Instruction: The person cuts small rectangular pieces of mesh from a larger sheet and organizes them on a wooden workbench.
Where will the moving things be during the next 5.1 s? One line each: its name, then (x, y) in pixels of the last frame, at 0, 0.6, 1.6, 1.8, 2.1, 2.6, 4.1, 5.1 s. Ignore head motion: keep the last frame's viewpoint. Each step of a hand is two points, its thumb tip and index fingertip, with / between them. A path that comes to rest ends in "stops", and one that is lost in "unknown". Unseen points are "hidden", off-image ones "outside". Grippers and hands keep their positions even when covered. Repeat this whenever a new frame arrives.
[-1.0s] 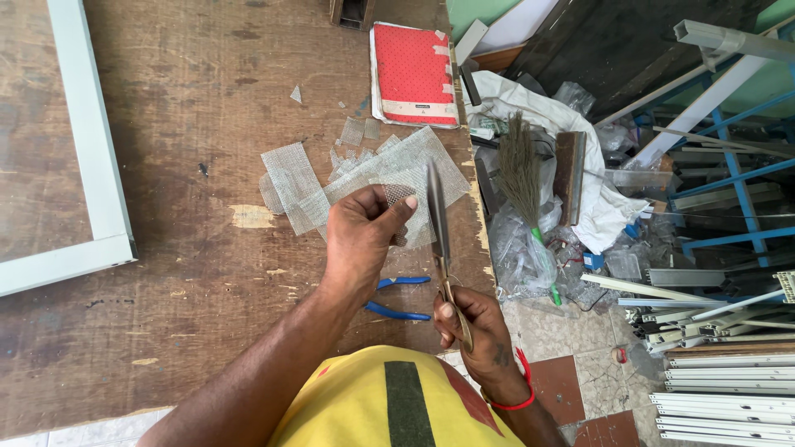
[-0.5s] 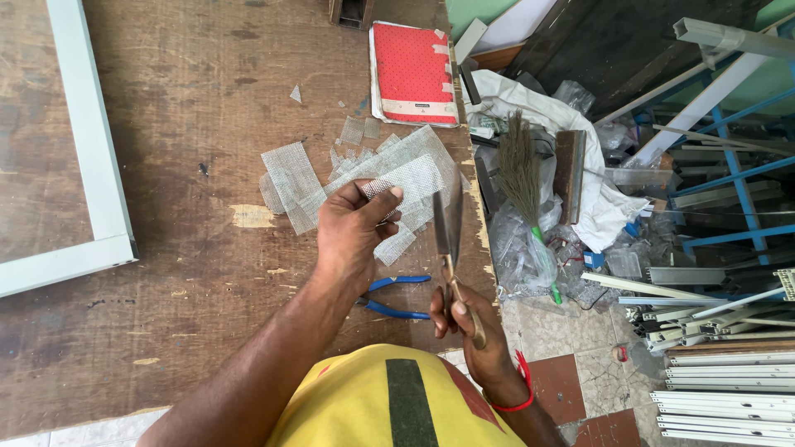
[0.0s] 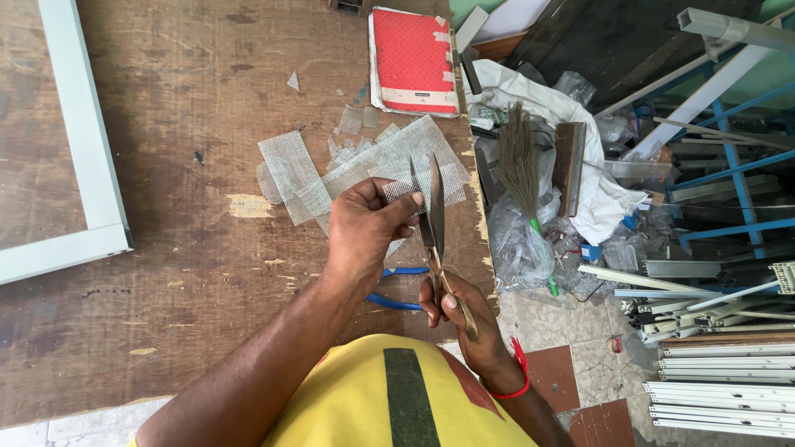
large metal scissors with brass handles: (435, 253) (434, 251) (437, 253) (448, 251) (447, 253) (441, 253) (473, 245) (442, 256)
small wire mesh piece: (412, 190) (417, 194) (406, 197) (395, 191) (393, 191) (411, 199) (404, 203) (411, 207)
left hand: (416, 198)/(409, 199) (421, 203)/(410, 208) (418, 203)/(411, 206) (401, 193)/(405, 197) (403, 197)/(401, 195) (413, 201)/(403, 203) (407, 206)/(398, 207) (418, 205)/(408, 206)
right hand: (449, 296)/(423, 301) (449, 296)/(424, 303) (441, 297)/(435, 314) (459, 291)/(441, 306) (457, 297)/(438, 306) (451, 297)/(431, 305) (484, 283)/(465, 294) (453, 303)/(436, 313)

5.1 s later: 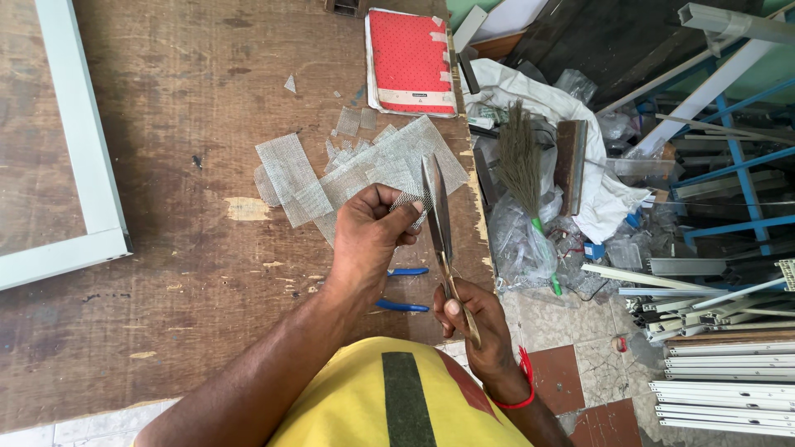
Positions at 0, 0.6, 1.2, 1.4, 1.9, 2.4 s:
small wire mesh piece: (411, 206) (413, 205) (405, 194) stops

